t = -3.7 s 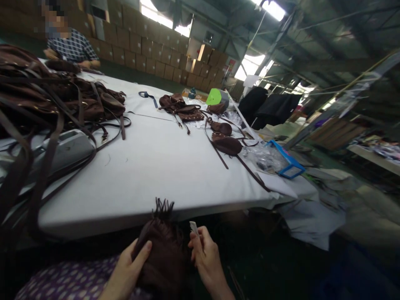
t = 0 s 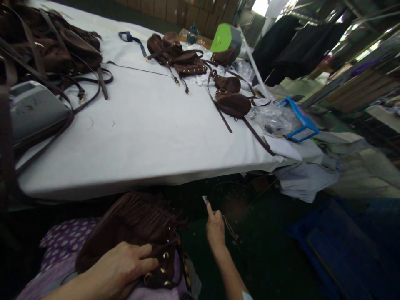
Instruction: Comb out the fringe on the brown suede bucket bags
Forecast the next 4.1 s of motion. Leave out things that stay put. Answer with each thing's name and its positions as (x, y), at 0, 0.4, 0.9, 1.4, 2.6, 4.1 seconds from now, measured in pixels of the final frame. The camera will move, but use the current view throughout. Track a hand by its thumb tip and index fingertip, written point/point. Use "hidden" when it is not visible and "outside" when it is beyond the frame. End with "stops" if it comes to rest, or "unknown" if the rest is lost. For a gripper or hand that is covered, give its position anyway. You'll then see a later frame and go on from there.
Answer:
brown fringed suede bucket bag: (132, 235) (137, 239) (140, 238) (141, 238) (135, 242) (129, 249)
small white comb: (206, 202) (162, 230) (178, 219) (181, 203) (140, 213) (159, 227)
left hand: (143, 269)/(153, 272) (156, 271)/(159, 277) (155, 277)/(161, 279) (153, 279)/(159, 278) (136, 220)/(140, 222) (119, 237)/(129, 238)
right hand: (216, 218)/(210, 201) (175, 249)/(166, 229) (188, 226)/(185, 228) (185, 208)/(182, 213) (153, 231)/(144, 209) (156, 223)/(153, 219)

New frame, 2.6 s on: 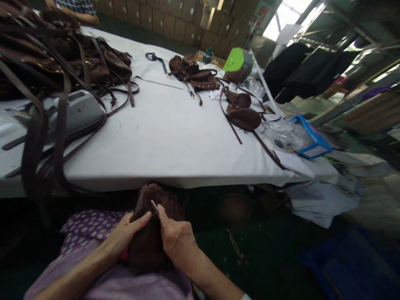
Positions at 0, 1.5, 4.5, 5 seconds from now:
brown fringed suede bucket bag: (152, 232) (145, 238) hidden hidden
small white comb: (155, 208) (173, 222) hidden hidden
left hand: (154, 211)/(156, 215) (138, 225)/(145, 229) unknown
right hand: (165, 226)/(159, 205) (170, 217)/(166, 215) unknown

